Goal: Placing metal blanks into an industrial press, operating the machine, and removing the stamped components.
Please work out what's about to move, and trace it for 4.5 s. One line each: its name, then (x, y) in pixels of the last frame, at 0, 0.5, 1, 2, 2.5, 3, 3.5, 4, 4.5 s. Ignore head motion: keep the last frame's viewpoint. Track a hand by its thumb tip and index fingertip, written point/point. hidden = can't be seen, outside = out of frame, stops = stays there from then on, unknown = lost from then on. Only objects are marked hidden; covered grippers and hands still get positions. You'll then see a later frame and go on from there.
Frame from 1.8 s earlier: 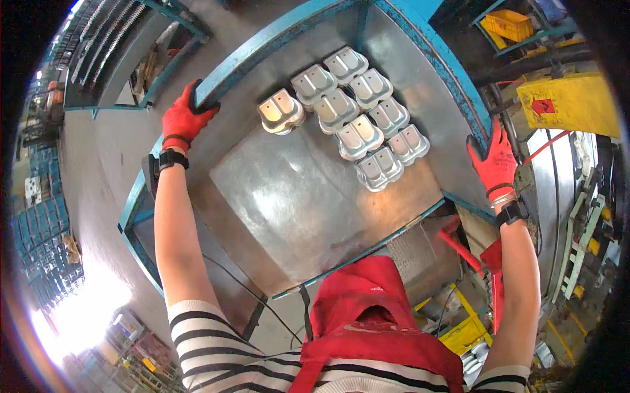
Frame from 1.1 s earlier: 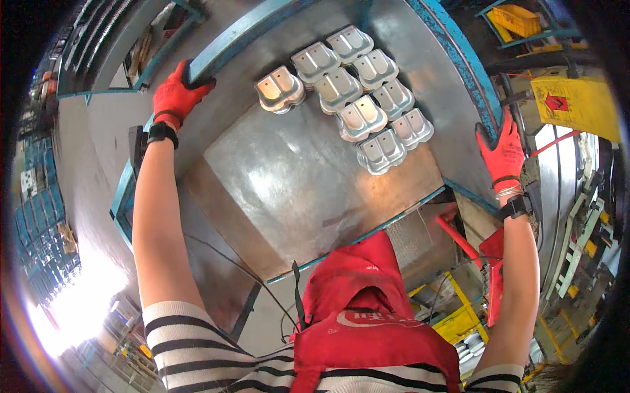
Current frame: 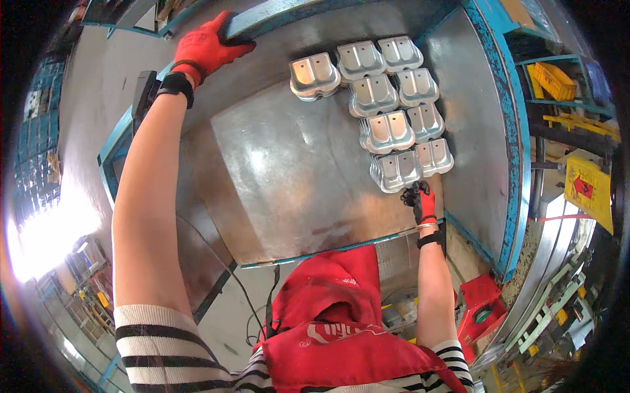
long-handled metal pickup tool: hidden hidden hidden (470, 379) (470, 379) (470, 379) (484, 364) (482, 361) (480, 385)
left hand: (251, 44)/(231, 12) (251, 44)/(237, 12) (247, 46)/(235, 17) (403, 226)/(414, 204) (427, 343)/(429, 335) (468, 348)/(476, 344) (485, 331)/(500, 327) (490, 324)/(502, 323) (482, 351)/(496, 345)
right hand: (415, 184)/(414, 186) (422, 187)/(420, 184) (451, 172)/(445, 171) (381, 311)/(380, 305) (399, 326)/(399, 319) (447, 360)/(450, 358) (471, 341)/(476, 336) (472, 340)/(473, 331) (462, 370)/(465, 364)

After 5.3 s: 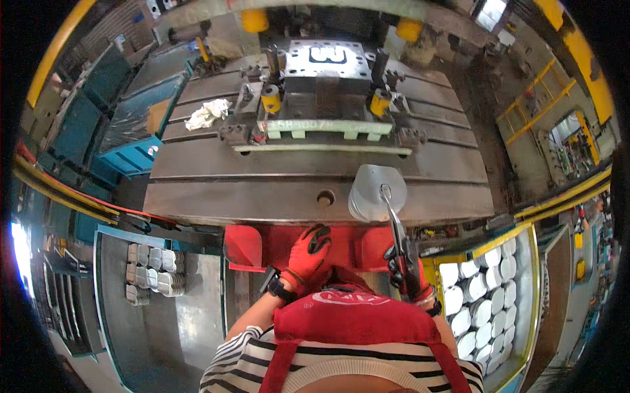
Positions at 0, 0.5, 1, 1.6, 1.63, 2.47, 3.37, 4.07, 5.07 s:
long-handled metal pickup tool: (396, 226) (346, 93) (331, 81) (379, 134) (394, 148) (393, 246) hidden (427, 254) (402, 231)
silver sheet metal workpiece: (380, 190) (337, 66) (329, 58) (330, 60) (330, 60) (330, 60) (330, 60) (317, 68) (282, 183)
left hand: (327, 245)/(326, 233) (307, 241)/(304, 230) (299, 241)/(295, 230) (242, 241)/(232, 232) (229, 245)/(220, 237) (293, 212)/(289, 204) (215, 251)/(210, 248) (307, 58)/(306, 58) (263, 188)/(263, 183)
right hand: (412, 241)/(391, 256) (368, 112)/(360, 130) (349, 90)/(344, 103) (387, 159)/(383, 164) (390, 178)/(388, 181) (369, 250)/(376, 254) (388, 265)/(389, 265) (407, 279)/(409, 276) (410, 247)/(394, 243)

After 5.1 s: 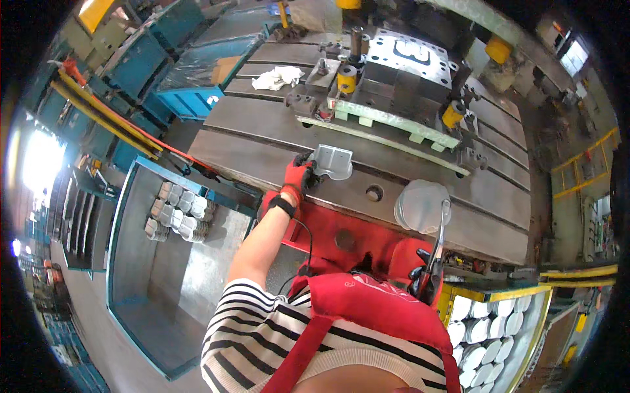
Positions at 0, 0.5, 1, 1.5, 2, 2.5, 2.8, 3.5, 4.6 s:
long-handled metal pickup tool: (437, 246) (430, 244) (446, 199) (417, 79) (401, 78) (435, 126) (464, 265) (417, 254) (444, 278)
silver sheet metal workpiece: (425, 204) (425, 204) (437, 154) (415, 55) (405, 54) stops
left hand: (312, 161)/(314, 156) (299, 161)/(291, 151) (289, 178)/(286, 163) (164, 203)/(159, 189) (172, 202)/(170, 192) (226, 211)/(227, 210) (271, 221)/(275, 216) (313, 201)/(317, 199) (262, 152)/(263, 144)
right hand: (438, 264)/(424, 255) (436, 261)/(417, 259) (453, 228)/(427, 233) (424, 89)/(403, 98) (411, 76)/(394, 82) (430, 137)/(420, 136) (442, 264)/(448, 268) (397, 260)/(405, 266) (423, 281)/(433, 283)

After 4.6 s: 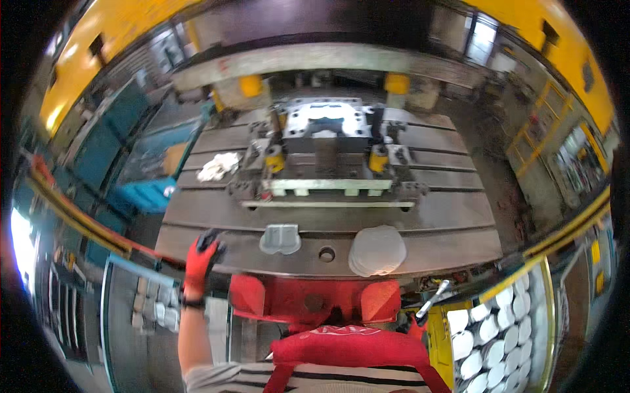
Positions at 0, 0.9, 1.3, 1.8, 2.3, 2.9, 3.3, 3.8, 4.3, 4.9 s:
long-handled metal pickup tool: (429, 305) (441, 307) (423, 278) (403, 281) (396, 282) (388, 279) (359, 253) (339, 158) (325, 139) (318, 141)
silver sheet metal workpiece: (326, 119) (332, 105) (256, 213) (286, 235) stops
silver sheet metal workpiece: (379, 249) (379, 249) (379, 249) (379, 249) (379, 249) (377, 243) (341, 203) (336, 123) (331, 116) (329, 117)
left hand: (219, 243)/(219, 235) (311, 99)/(306, 98) (226, 216)/(227, 208) (267, 238)/(264, 231) (263, 236)/(264, 227) (307, 256)/(304, 251) (308, 227)/(312, 215) (266, 222)/(276, 212) (253, 259)/(263, 251) (242, 266)/(250, 258)
right hand: (409, 315)/(420, 313) (421, 324)/(431, 322) (408, 300)/(411, 293) (401, 302)/(395, 292) (406, 297)/(390, 296) (398, 299)/(381, 300) (375, 284)/(368, 294) (349, 172)/(336, 184) (333, 146)/(321, 157) (325, 139)/(314, 150)

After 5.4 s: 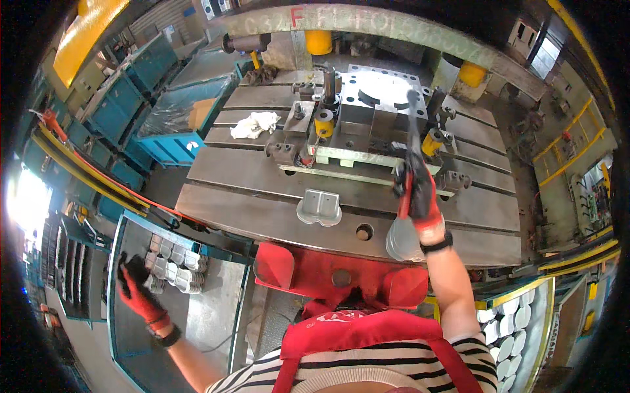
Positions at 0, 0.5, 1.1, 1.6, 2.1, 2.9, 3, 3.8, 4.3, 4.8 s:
long-handled metal pickup tool: (412, 138) (427, 300) hidden hidden (455, 289) (453, 283) (455, 281) (443, 273) (425, 273) (426, 268)
silver sheet metal workpiece: (385, 89) (385, 89) (385, 89) (385, 89) (385, 89) (381, 81) (383, 82) (320, 204) stops
silver sheet metal workpiece: (405, 239) (405, 239) (405, 239) (405, 239) (405, 239) (405, 239) (405, 239) (405, 239) (405, 239) (415, 221)
left hand: (124, 270)/(124, 257) (269, 284)/(266, 268) (265, 265)/(264, 261) (262, 267)/(266, 264) (262, 187)/(264, 178) (353, 82)/(353, 78) (342, 81)/(343, 75) (301, 208)/(298, 197) (305, 213)/(293, 195) (375, 247)/(377, 240)
right hand: (415, 163)/(401, 151) (421, 297)/(425, 297) (401, 293)/(407, 293) (410, 293)/(417, 291) (435, 303)/(438, 297) (437, 303)/(431, 301) (439, 300)/(432, 298) (437, 291)/(431, 280) (430, 289)/(414, 287) (432, 294)/(412, 296)

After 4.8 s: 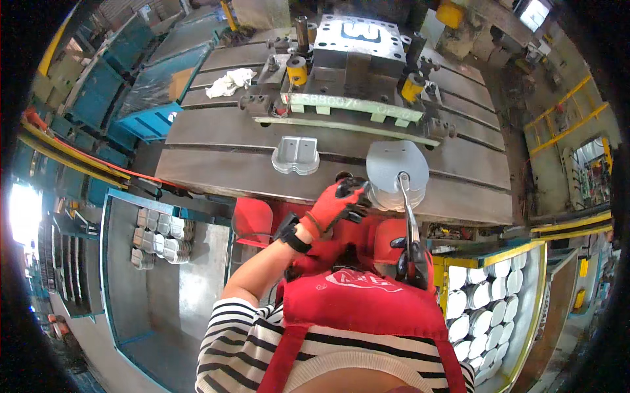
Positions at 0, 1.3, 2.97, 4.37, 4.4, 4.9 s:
long-handled metal pickup tool: (411, 217) (368, 61) hidden (430, 243) stops
silver sheet metal workpiece: (397, 169) (362, 31) (351, 35) (351, 35) (351, 35) (343, 41)
left hand: (355, 196)/(357, 190) (243, 170)/(254, 158) (238, 226)/(247, 221) (212, 170)/(207, 164) (214, 156)/(213, 148) (338, 37)/(338, 33)
right hand: (418, 246)/(398, 248) (371, 67)/(362, 78) (413, 255)/(416, 250) (414, 256)/(416, 252) (415, 255)/(416, 251) (423, 260)/(424, 256)

